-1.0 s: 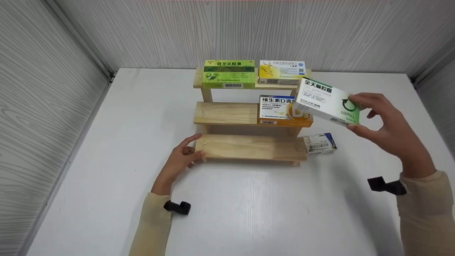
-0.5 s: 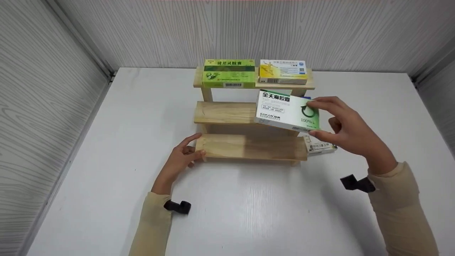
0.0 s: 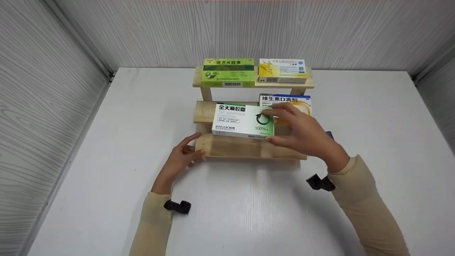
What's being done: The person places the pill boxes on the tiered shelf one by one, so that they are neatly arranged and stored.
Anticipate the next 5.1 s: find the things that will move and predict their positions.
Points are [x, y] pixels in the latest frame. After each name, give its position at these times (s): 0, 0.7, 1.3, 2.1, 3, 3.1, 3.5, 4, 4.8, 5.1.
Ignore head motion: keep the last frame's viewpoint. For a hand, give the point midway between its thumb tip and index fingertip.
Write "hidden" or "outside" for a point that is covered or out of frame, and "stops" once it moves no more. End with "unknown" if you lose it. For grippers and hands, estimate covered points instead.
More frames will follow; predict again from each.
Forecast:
white and green medicine box: [243, 121] [224, 120] [224, 116] [225, 114] [224, 110] stops
right hand: [262, 123] [240, 123] [239, 120] [239, 119] [237, 113] [238, 113] [251, 107] [289, 99] [327, 117] [326, 129]

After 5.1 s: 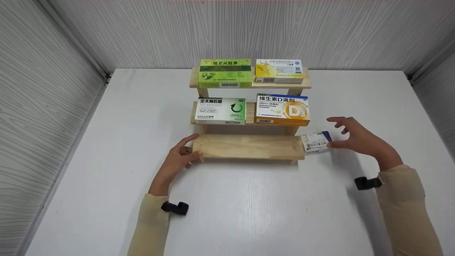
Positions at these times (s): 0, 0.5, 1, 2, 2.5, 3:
small white and blue medicine box: [317, 142] [318, 142] [318, 142] [325, 142] [308, 148] [289, 148]
right hand: [323, 129] [319, 138] [319, 138] [330, 139] [314, 146] [296, 145]

